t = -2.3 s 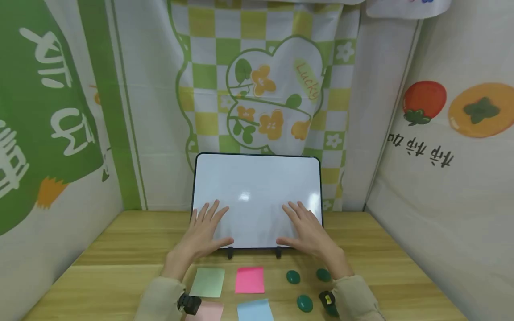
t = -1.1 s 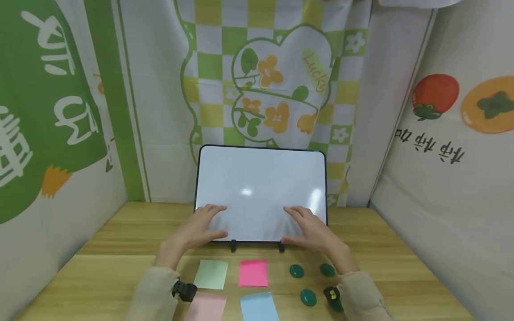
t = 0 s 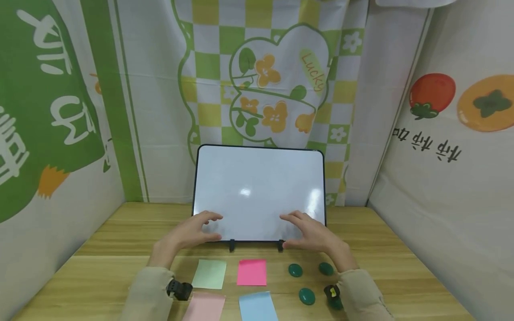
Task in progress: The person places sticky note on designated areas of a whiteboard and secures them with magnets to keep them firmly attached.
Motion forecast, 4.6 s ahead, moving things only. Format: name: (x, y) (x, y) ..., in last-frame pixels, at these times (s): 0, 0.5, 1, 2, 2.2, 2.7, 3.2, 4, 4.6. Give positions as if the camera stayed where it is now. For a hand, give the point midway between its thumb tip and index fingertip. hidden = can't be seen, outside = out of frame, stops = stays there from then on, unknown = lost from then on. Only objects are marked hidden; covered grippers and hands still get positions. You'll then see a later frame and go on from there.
left hand: (216, 225) (215, 229) (213, 231) (206, 238) (205, 242) (204, 247) (203, 251) (202, 254) (200, 259)
right hand: (275, 229) (274, 234) (276, 238) (280, 248) (281, 250) (284, 257) (284, 260) (286, 265) (286, 266)

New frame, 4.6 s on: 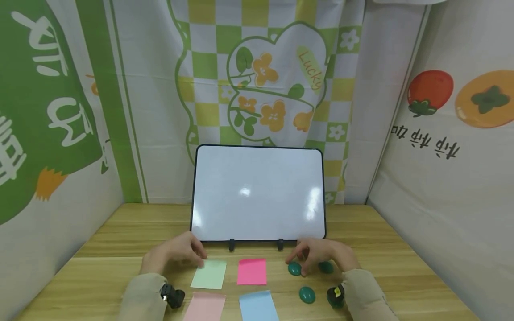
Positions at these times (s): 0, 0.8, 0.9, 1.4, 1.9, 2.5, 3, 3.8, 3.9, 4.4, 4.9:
light green sticky note: (209, 274) (210, 271) (210, 271) (210, 271) (209, 270) (210, 271) (211, 269) (212, 267) (213, 264) (215, 255) (215, 249)
round green magnet: (295, 268) (293, 269) (293, 269) (292, 268) (291, 268) (291, 268) (291, 266) (287, 258) (287, 257) (285, 251) (283, 247)
left hand: (200, 259) (199, 258) (199, 258) (199, 258) (198, 258) (198, 258) (198, 257) (199, 254) (199, 251) (200, 244) (200, 238)
right hand: (286, 265) (285, 266) (285, 266) (284, 265) (284, 267) (284, 265) (283, 264) (279, 258) (278, 256) (276, 250) (275, 246)

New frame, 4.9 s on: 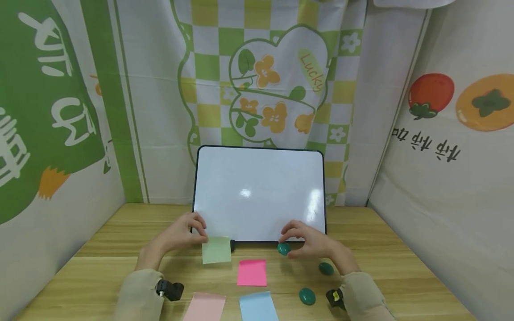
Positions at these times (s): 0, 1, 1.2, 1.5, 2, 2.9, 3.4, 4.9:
light green sticky note: (216, 250) (218, 243) (218, 242) (220, 235) (218, 226) (219, 211) (219, 209) (219, 205)
round green magnet: (284, 248) (277, 237) (275, 233) (271, 227) (267, 225) (262, 213) (255, 210) (234, 199)
left hand: (201, 238) (202, 233) (202, 232) (204, 226) (203, 217) (205, 203) (204, 200) (204, 196)
right hand: (276, 247) (269, 237) (267, 233) (263, 227) (260, 224) (255, 214) (248, 210) (227, 198)

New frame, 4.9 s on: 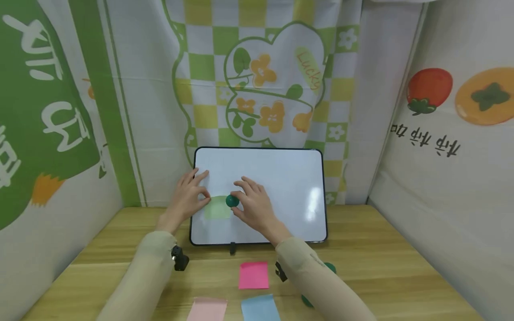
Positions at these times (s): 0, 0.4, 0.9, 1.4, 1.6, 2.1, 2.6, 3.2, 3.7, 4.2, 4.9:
round green magnet: (232, 201) (229, 198) (225, 197) (219, 196) stops
right hand: (226, 200) (224, 197) (219, 195) (215, 194) (214, 194) (213, 194) (213, 193) (213, 193) (214, 196) (216, 199) (217, 203)

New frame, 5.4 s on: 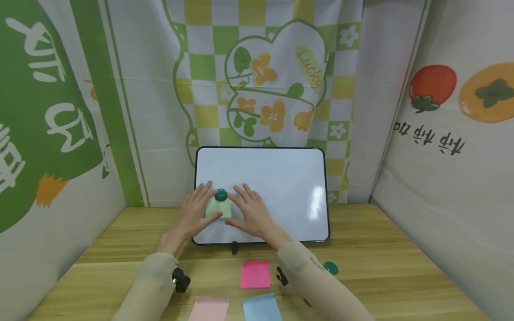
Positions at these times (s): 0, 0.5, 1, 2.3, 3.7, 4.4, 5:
left hand: (214, 201) (214, 204) (215, 207) (220, 214) (232, 226) (236, 235) (236, 237)
right hand: (221, 206) (224, 211) (229, 214) (240, 219) (255, 225) (257, 235) (263, 246)

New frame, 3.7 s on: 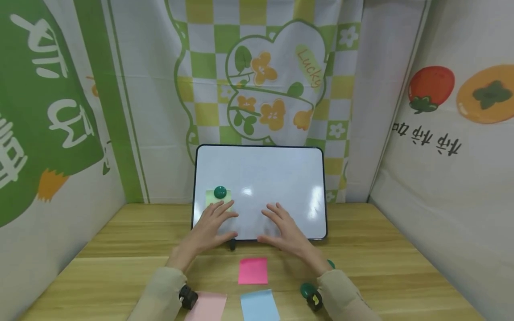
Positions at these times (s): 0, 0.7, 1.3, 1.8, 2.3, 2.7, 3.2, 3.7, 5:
hot pink sticky note: (253, 271) (253, 271) (253, 271) (253, 271) (253, 271) (253, 271) (254, 271) (256, 270) (251, 245)
left hand: (231, 223) (235, 232) (235, 235) (236, 242) (235, 252) (235, 257) (237, 261) (238, 262) (235, 231)
right hand: (254, 223) (255, 232) (261, 243) (268, 251) (276, 257) (279, 265) (284, 273) (292, 282) (295, 287)

